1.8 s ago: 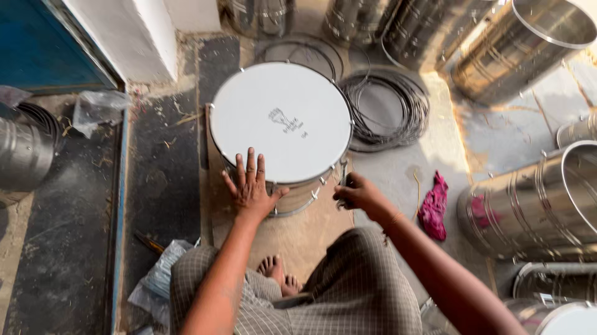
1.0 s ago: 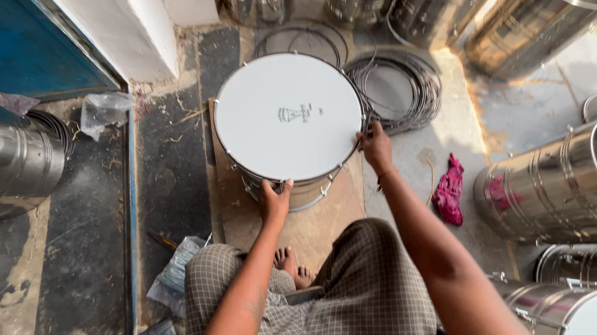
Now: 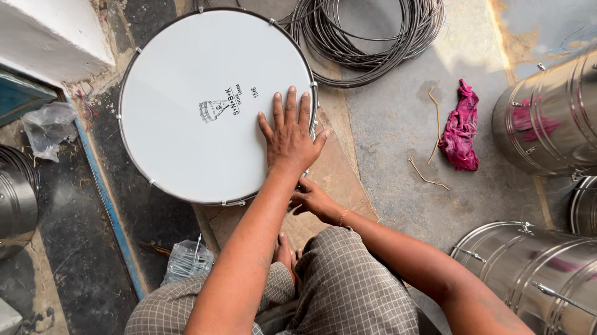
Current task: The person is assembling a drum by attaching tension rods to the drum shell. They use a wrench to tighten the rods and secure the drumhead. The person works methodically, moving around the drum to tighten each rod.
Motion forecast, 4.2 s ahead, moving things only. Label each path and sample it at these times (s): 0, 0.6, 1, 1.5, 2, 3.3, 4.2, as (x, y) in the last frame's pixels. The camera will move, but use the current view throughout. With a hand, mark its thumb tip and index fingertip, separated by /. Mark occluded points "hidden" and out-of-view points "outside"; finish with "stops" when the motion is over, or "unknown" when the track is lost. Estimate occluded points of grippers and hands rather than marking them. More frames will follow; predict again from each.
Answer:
small steel wrench: (298, 194) (333, 167) (300, 193) (300, 191) (299, 190) hidden (317, 175)
right hand: (287, 191)/(284, 187) (331, 169)/(335, 171) (292, 197)/(289, 186) (322, 153)/(326, 156) (292, 191)/(289, 185) (318, 161)/(320, 162) (313, 180)/(307, 176)

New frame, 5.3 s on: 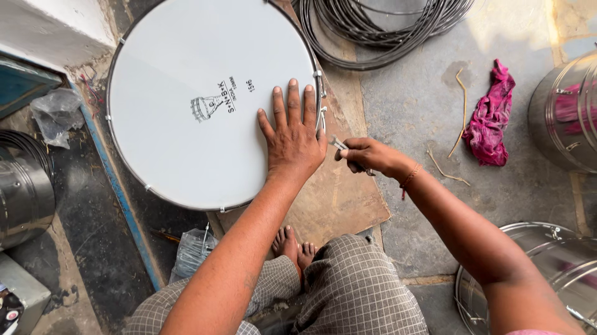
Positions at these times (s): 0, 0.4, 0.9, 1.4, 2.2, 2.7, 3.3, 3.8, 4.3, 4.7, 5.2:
steel drum with white printed drumhead: (214, 100) (212, 102) (214, 104) (198, 140) (232, 124) (229, 158) (196, 107) (210, 101) stops
small steel wrench: (351, 155) (310, 198) (346, 200) (385, 202) (331, 159) (362, 133) (307, 193) (324, 174) (320, 196) (324, 170) (333, 177)
left hand: (321, 131)/(308, 89) (320, 128)/(307, 85) (320, 130)/(310, 88) (271, 165)/(217, 136) (209, 148)/(193, 150) (269, 218)/(257, 212) (332, 133)/(306, 84) (330, 128)/(310, 83) (327, 124)/(309, 84) stops
right hand: (344, 153)/(340, 162) (305, 195)/(303, 195) (324, 171)/(328, 174) (384, 208)/(394, 211) (323, 155)/(328, 159) (356, 125)/(360, 128) (304, 192)/(307, 191) (318, 179)/(316, 182) (318, 193)/(320, 192) (325, 176)/(320, 174) (336, 181)/(338, 183)

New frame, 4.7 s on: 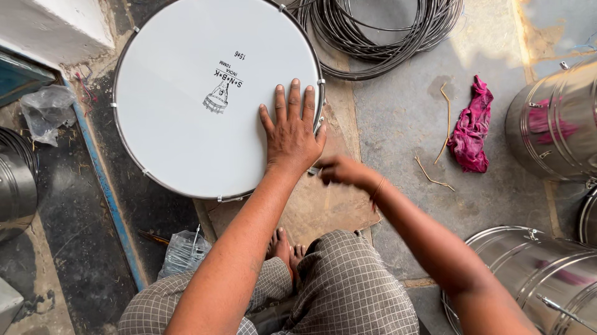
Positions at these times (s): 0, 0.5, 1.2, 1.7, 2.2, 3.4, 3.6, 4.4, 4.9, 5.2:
steel drum with white printed drumhead: (217, 97) (216, 97) (217, 99) (217, 101) (215, 96) (214, 98) (212, 97) (234, 99) (226, 94) (219, 94)
small steel wrench: (319, 170) (328, 177) (312, 188) (300, 195) hidden (334, 133) (335, 131) (302, 191) (304, 194) (322, 168)
left hand: (323, 125)/(308, 88) (322, 125)/(309, 87) (321, 127)/(307, 88) (320, 127)/(307, 90) (319, 126)/(305, 86) (318, 129)/(307, 88) (318, 128)/(306, 85) (220, 86)/(273, 73) (337, 115)/(311, 80) (338, 127)/(309, 86)
right hand: (320, 176)/(315, 175) (330, 181)/(332, 183) (320, 151)/(323, 151) (297, 192)/(299, 190) (326, 148)/(329, 152) (330, 134)/(326, 139) (337, 136)/(334, 140) (301, 183)/(299, 185) (301, 184)/(298, 187) (316, 167)/(315, 171)

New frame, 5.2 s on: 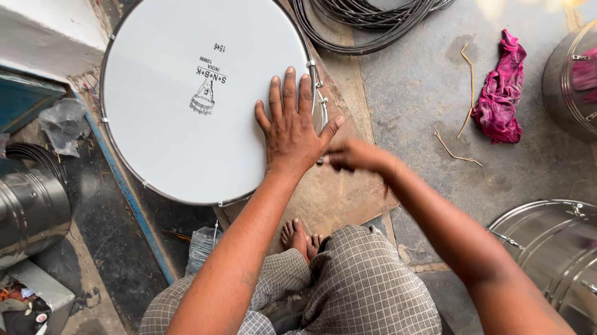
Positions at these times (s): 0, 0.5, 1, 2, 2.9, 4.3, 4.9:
steel drum with white printed drumhead: (208, 95) (204, 92) (203, 94) (205, 88) (205, 94) (237, 123) (192, 133)
small steel wrench: (328, 160) (330, 181) (330, 159) hidden hidden (344, 144) (326, 201)
left hand: (339, 118)/(303, 75) (339, 117)/(307, 74) (332, 126)/(304, 72) (332, 128)/(307, 73) (331, 130)/(307, 78) (223, 159)/(210, 162) (189, 242)/(183, 237)
right hand: (321, 160)/(322, 164) (329, 186)/(334, 188) (323, 163)/(322, 163) (332, 141)/(332, 144) (333, 143)/(329, 143) (332, 147)/(339, 139) (323, 213)/(331, 209)

